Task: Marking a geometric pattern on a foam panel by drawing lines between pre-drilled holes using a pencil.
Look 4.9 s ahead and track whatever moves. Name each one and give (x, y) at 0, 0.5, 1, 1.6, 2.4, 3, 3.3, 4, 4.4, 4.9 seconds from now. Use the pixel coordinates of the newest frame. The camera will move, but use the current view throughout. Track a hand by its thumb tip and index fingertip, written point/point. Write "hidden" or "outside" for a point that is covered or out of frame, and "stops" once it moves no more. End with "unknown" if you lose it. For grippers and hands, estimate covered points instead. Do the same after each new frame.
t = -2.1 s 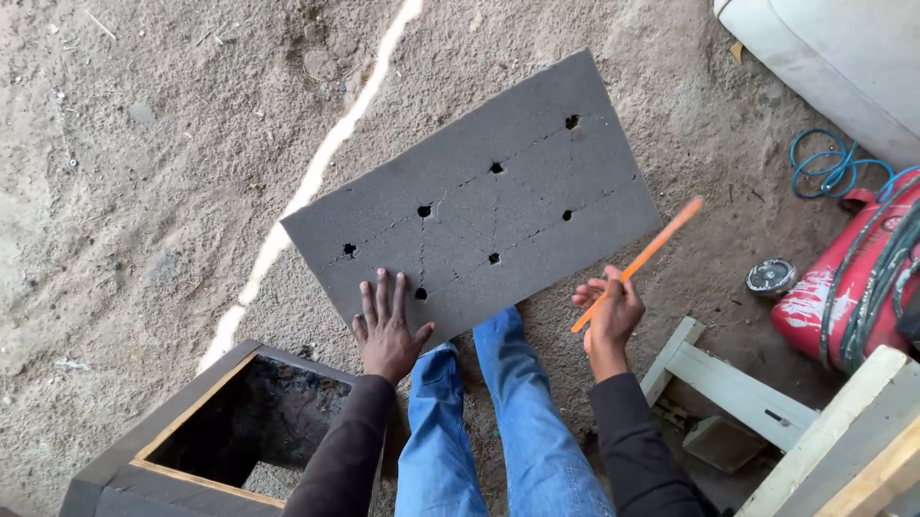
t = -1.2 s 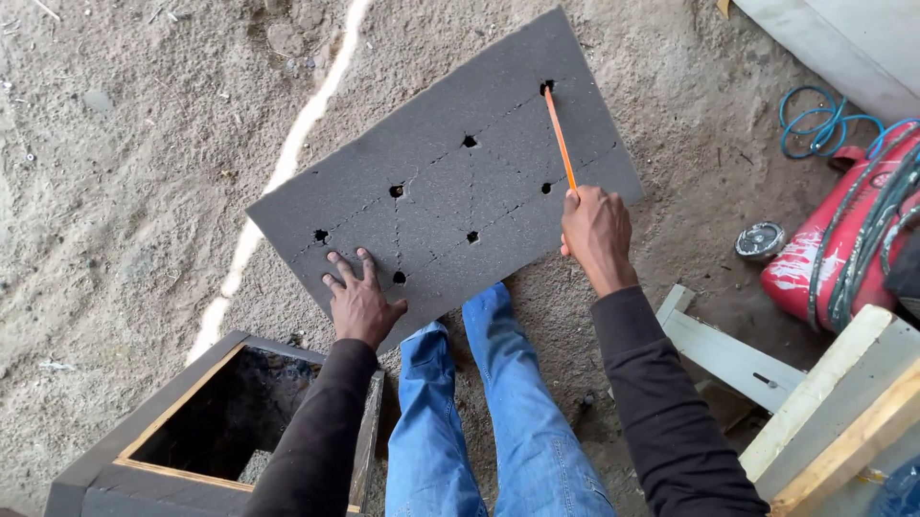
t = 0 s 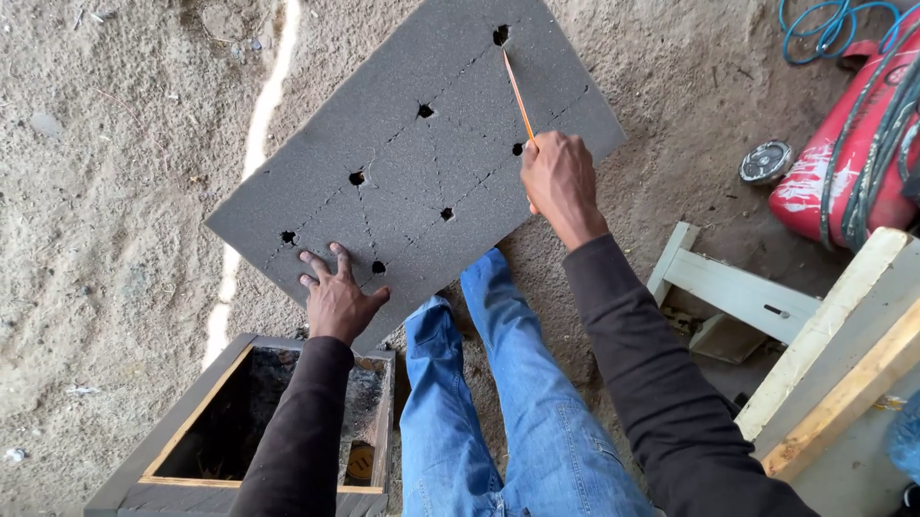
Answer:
thin orange hacksaw blade: (522, 109) (522, 107) (530, 127) (524, 129) (536, 157) (535, 175) (538, 174) (533, 188) (538, 183) (487, 145)
left hand: (395, 289)/(333, 247) (395, 289)/(333, 247) (398, 287)/(333, 247) (403, 285)/(331, 243) (411, 290)/(333, 247) (411, 292)/(332, 248) (414, 291)/(333, 247) stops
right hand: (536, 148)/(529, 173) (541, 144)/(535, 176) (547, 170)/(545, 207) (540, 167)/(536, 201) (549, 201)/(547, 230) (550, 216)/(547, 241) (552, 214)/(546, 239) (545, 226)/(542, 255) (568, 221)/(574, 239) (530, 179)/(550, 188)

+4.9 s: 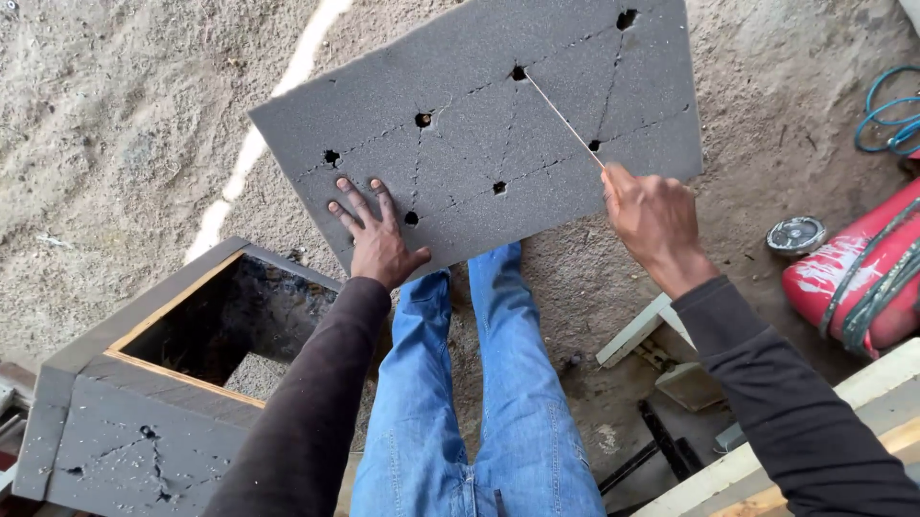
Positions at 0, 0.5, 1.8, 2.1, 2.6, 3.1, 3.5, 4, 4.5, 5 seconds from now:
thin orange hacksaw blade: (572, 131) (569, 118) (588, 117) (600, 130) (603, 148) (605, 169) (621, 168) (628, 176) (639, 178) (675, 187)
right hand: (604, 181)/(617, 196) (607, 149)/(611, 166) (632, 148)/(639, 169) (650, 165)/(649, 185) (639, 174)/(638, 188) (637, 199)/(637, 208) (652, 195)/(647, 202) (654, 203)/(654, 208) (679, 219)/(678, 224) (705, 234)/(711, 254)

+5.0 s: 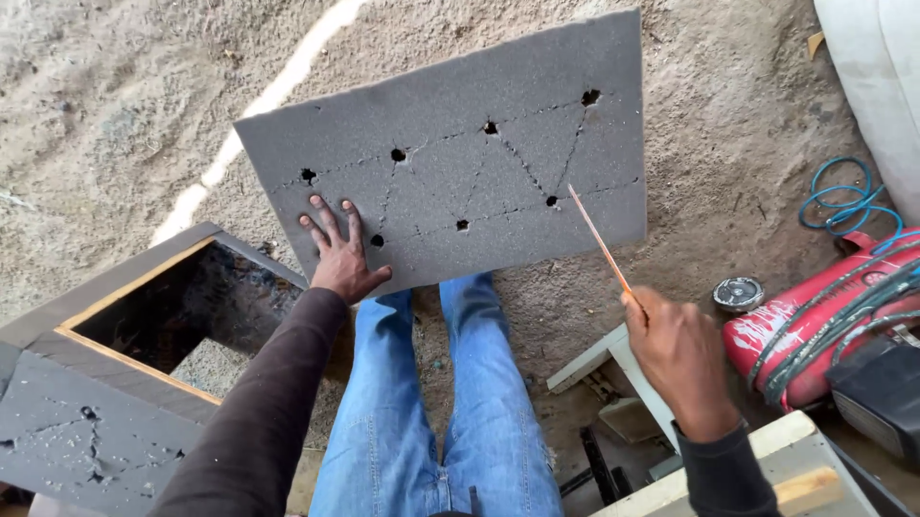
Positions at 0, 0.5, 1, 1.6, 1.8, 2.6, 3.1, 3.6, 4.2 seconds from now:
thin orange hacksaw blade: (607, 253) (488, 195) (476, 187) (471, 209) (473, 202) (467, 223) (460, 229) (463, 249) (458, 261)
left hand: (395, 276)/(348, 206) (392, 275)/(348, 205) (378, 273)/(346, 204) (370, 272)/(350, 206) stops
right hand: (625, 299)/(631, 316) (486, 237)/(480, 257) (474, 218)/(465, 237) (467, 239)/(458, 263) (468, 231)/(457, 256) (465, 250)/(454, 275) (456, 259)/(446, 282) (458, 280)/(450, 302) (453, 292)/(445, 311)

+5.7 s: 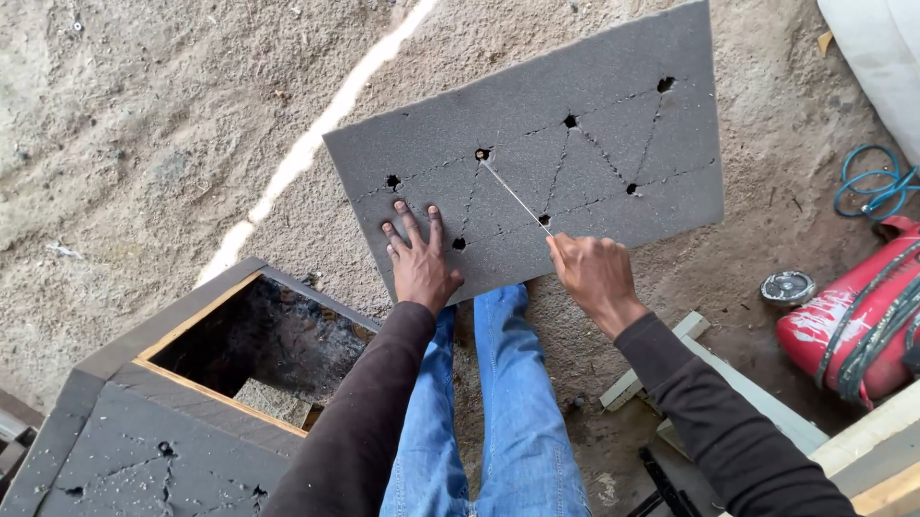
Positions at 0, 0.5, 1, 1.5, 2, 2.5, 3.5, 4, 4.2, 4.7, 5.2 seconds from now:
thin orange hacksaw blade: (523, 204) (527, 204) (533, 197) (533, 200) (537, 205) (542, 211) (567, 241) (578, 243) (567, 245) (583, 265) (490, 234)
right hand: (556, 243)/(569, 261) (559, 233)/(574, 258) (556, 223)/(574, 246) (561, 228)/(576, 247) (562, 225)/(579, 244) (567, 234)/(581, 253) (597, 264)/(615, 288) (603, 271)/(618, 289) (593, 271)/(606, 287) (619, 293)/(636, 316) (493, 256)/(485, 280)

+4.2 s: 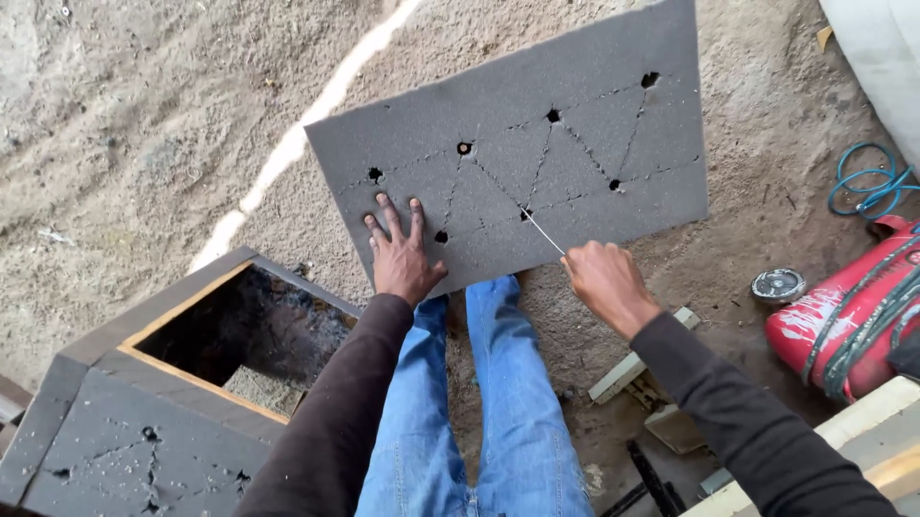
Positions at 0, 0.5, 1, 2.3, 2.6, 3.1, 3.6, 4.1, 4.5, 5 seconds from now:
thin orange hacksaw blade: (549, 238) (561, 258) (468, 225) (442, 215) (439, 217) (437, 240) (433, 266) (434, 267) (426, 275) (436, 308)
left hand: (441, 267)/(413, 198) (441, 267)/(411, 199) (422, 261)/(402, 204) (390, 288)/(391, 239) stops
right hand: (573, 265)/(586, 281) (594, 288)/(611, 310) (470, 247)/(462, 272) (444, 240)/(437, 270) (439, 241)/(431, 271) (439, 262)/(431, 295) (433, 289)/(425, 322) (433, 284)/(423, 316) (422, 291)/(416, 323) (436, 335)/(438, 367)

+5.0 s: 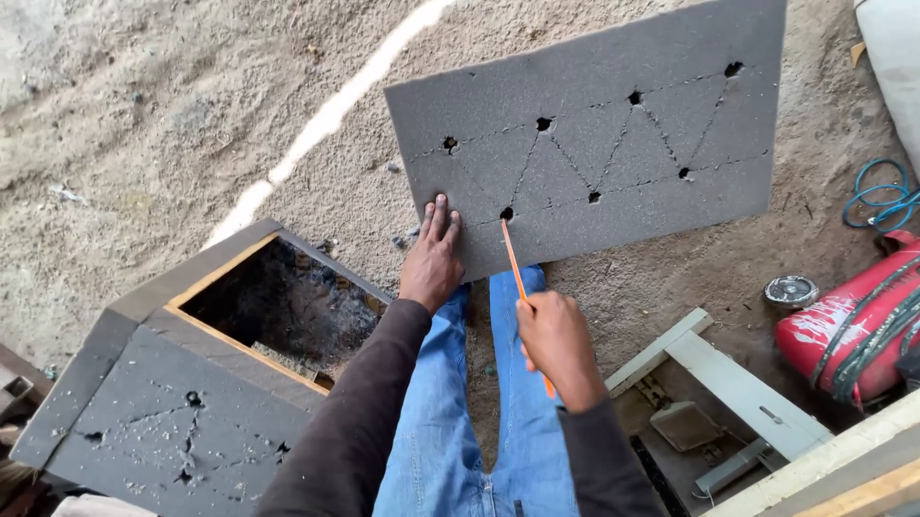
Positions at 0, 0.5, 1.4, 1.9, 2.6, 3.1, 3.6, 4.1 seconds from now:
thin orange hacksaw blade: (519, 281) (486, 197) (476, 183) (483, 196) (494, 204) (506, 218) (529, 232) (536, 238)
right hand: (518, 308)/(520, 340) (515, 244)/(523, 255) (505, 215)/(506, 232) (510, 230)/(514, 240) (523, 238)/(527, 251) (531, 250)/(541, 263) (551, 265)/(567, 281) (564, 263)/(571, 279)

